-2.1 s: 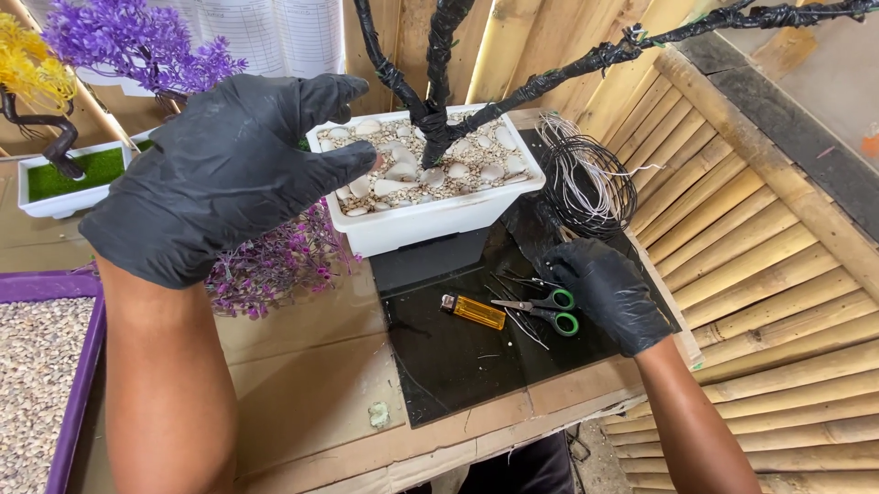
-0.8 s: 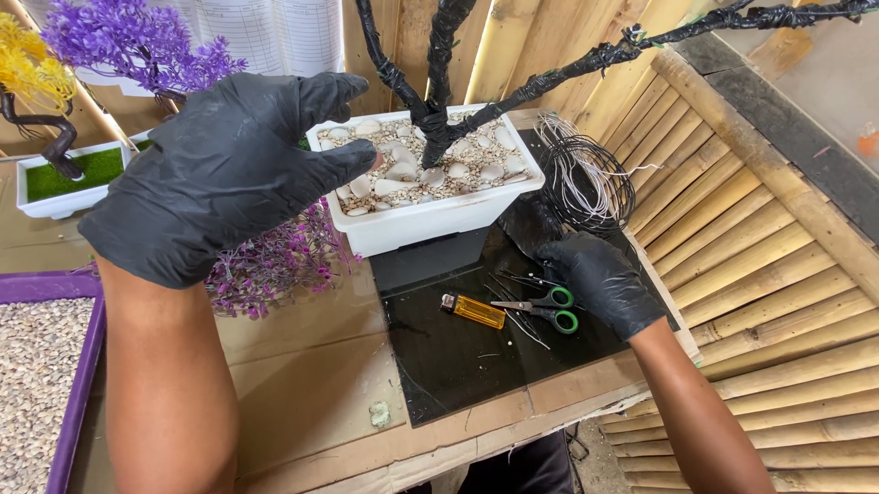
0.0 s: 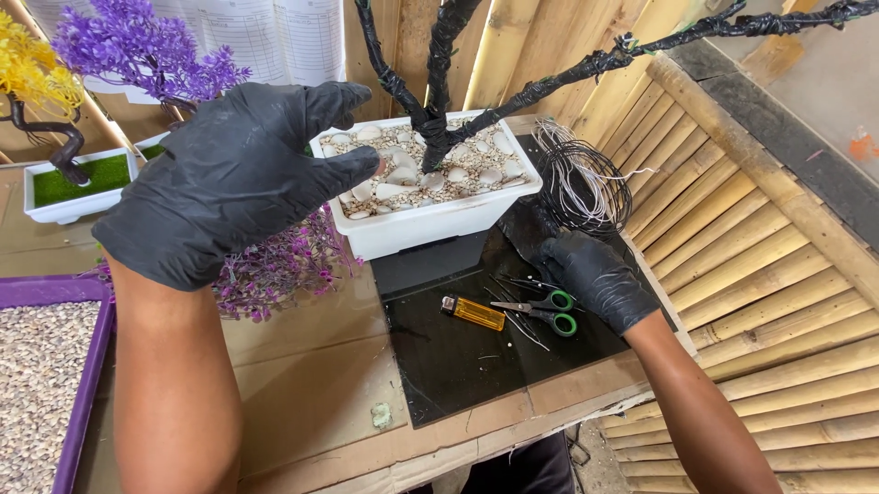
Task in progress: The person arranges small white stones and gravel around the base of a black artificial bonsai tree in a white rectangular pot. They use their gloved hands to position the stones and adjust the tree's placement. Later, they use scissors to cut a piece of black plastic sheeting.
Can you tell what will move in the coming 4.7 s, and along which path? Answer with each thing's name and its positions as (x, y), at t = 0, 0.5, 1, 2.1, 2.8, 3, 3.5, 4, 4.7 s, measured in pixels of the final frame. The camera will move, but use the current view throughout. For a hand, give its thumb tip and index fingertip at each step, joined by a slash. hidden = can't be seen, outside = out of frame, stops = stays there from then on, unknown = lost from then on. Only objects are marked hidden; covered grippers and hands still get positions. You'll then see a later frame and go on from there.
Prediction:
left hand: (370, 166)/(360, 89) (383, 170)/(370, 100) (389, 173)/(372, 119) (394, 177)/(382, 114) (382, 170)/(372, 103) (380, 170)/(366, 102) (382, 167)/(366, 99) (376, 167)/(360, 98) (380, 172)/(366, 108)
right hand: (549, 262)/(529, 251) (547, 166)/(552, 163) (541, 279)/(525, 263) (529, 272)/(525, 271) (547, 252)/(539, 261) (525, 163)/(524, 154) (545, 290)/(537, 284) (548, 284)/(543, 283) (549, 255)/(542, 254)

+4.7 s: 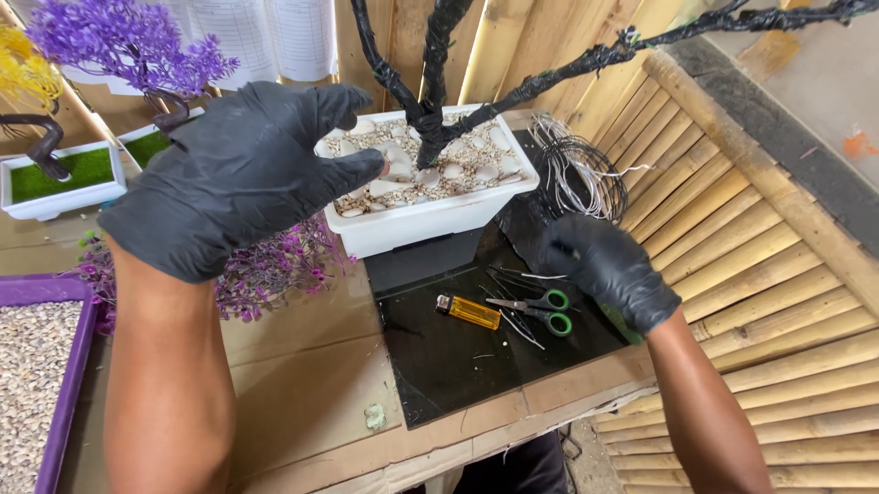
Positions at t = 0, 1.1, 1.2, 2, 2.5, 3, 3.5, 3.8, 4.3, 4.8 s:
green-handled scissors: (536, 309) (518, 290) stops
left hand: (374, 168)/(361, 101) (407, 190)/(397, 122) (407, 188)/(396, 126) (407, 188)/(393, 144) (407, 185)/(398, 129) (404, 181)/(397, 134) (399, 178)/(392, 121) (410, 186)/(402, 145) (409, 189)/(386, 157) (381, 170)/(360, 189)
right hand: (546, 253)/(539, 252) (530, 309)/(520, 299) (529, 307)/(522, 301) (533, 281)/(530, 288) (526, 294)/(527, 289) (535, 268)/(545, 321) (497, 164)/(498, 160) (520, 334)/(512, 324) (504, 342)/(508, 341) (462, 207)/(457, 186)

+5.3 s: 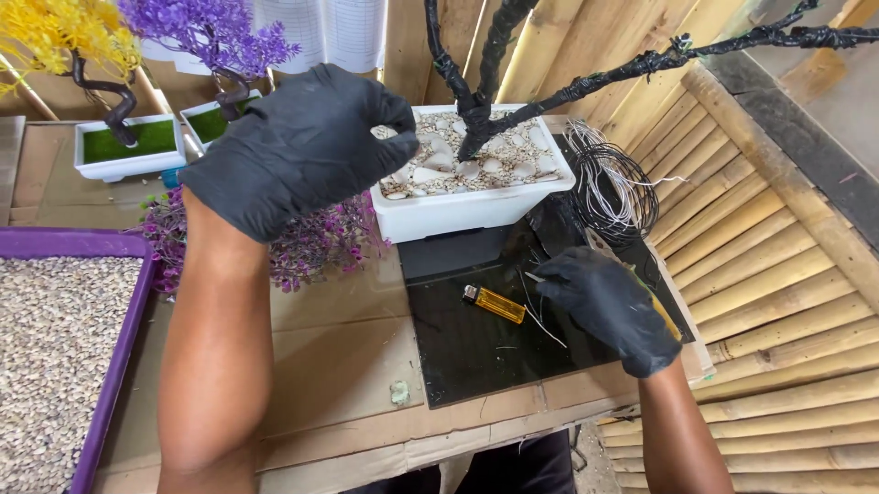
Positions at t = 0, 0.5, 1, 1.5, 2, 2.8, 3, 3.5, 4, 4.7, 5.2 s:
left hand: (405, 140)/(406, 127) (81, 264)/(72, 267) (33, 385)/(36, 390) outside unknown
right hand: (533, 289)/(533, 273) (537, 315)/(535, 303) (542, 327)/(535, 313) (544, 328)/(537, 317) (549, 324)/(545, 314) (552, 321)/(548, 309) stops

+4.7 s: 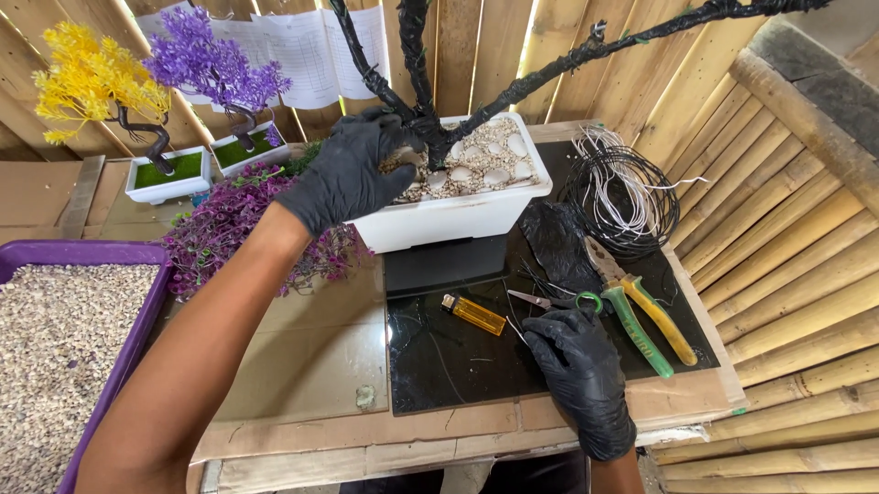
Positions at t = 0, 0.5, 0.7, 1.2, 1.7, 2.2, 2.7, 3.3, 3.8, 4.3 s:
left hand: (414, 163)/(416, 154) (432, 176)/(429, 150) (438, 178)/(441, 149) (420, 167)/(427, 146) (417, 171)/(421, 145) (414, 182)/(418, 146) (420, 187)/(421, 141) (434, 216)/(437, 173) (433, 214)/(426, 168) (411, 216)/(433, 188)

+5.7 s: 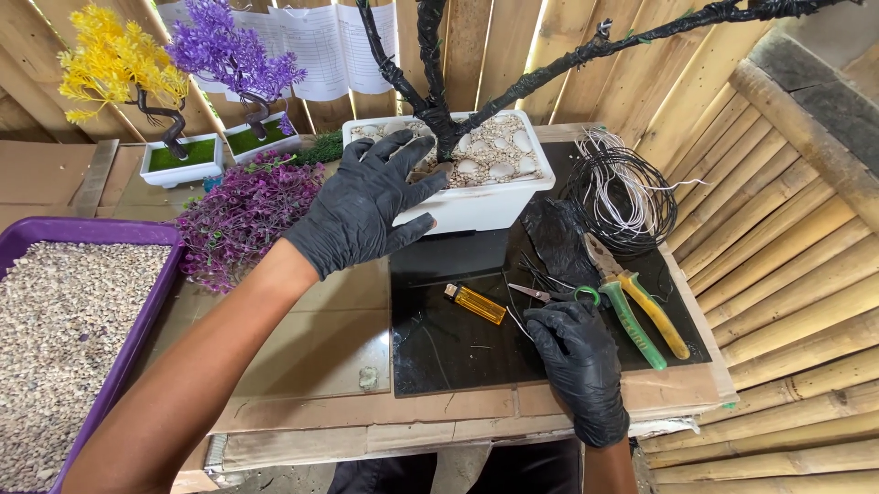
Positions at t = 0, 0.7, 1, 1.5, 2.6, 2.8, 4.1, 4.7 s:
left hand: (429, 223)/(445, 178) (407, 222)/(415, 179) (402, 217)/(408, 186) (396, 194)/(392, 142) (407, 172)/(398, 124) (413, 166)/(401, 138) (399, 195)/(390, 143) (405, 199)/(378, 134)
right hand: (534, 322)/(528, 313) (535, 320)/(529, 312) (533, 322)/(528, 312) (533, 321)/(528, 312) (533, 321)/(527, 312) (532, 322)/(526, 313) (550, 316)/(543, 313) (563, 312)/(555, 308)

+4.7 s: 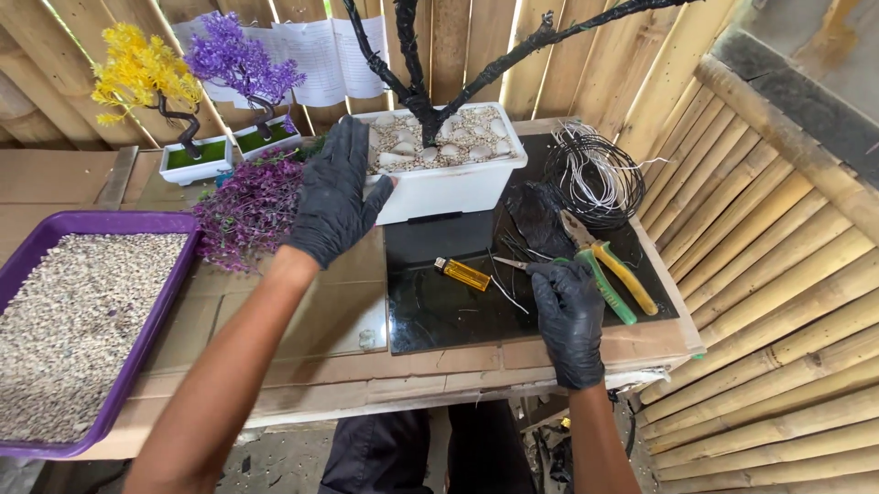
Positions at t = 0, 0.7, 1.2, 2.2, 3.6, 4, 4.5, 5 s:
black plastic sheet: (538, 221) (538, 221) (538, 221) (539, 214) (427, 323) (422, 332) (431, 329) (419, 323)
left hand: (394, 179)/(368, 123) (378, 169)/(354, 126) (372, 166)/(356, 123) (400, 320)/(375, 254) (404, 313)/(397, 303) (355, 313)/(345, 296) (352, 332)/(337, 306) (332, 313)/(339, 311)
right hand: (536, 270)/(528, 265) (529, 276)/(529, 266) (529, 273)/(527, 267) (532, 239)/(540, 240) (435, 336)/(432, 316) (464, 329)/(462, 323) (483, 310)/(476, 306) (476, 311)/(472, 306)

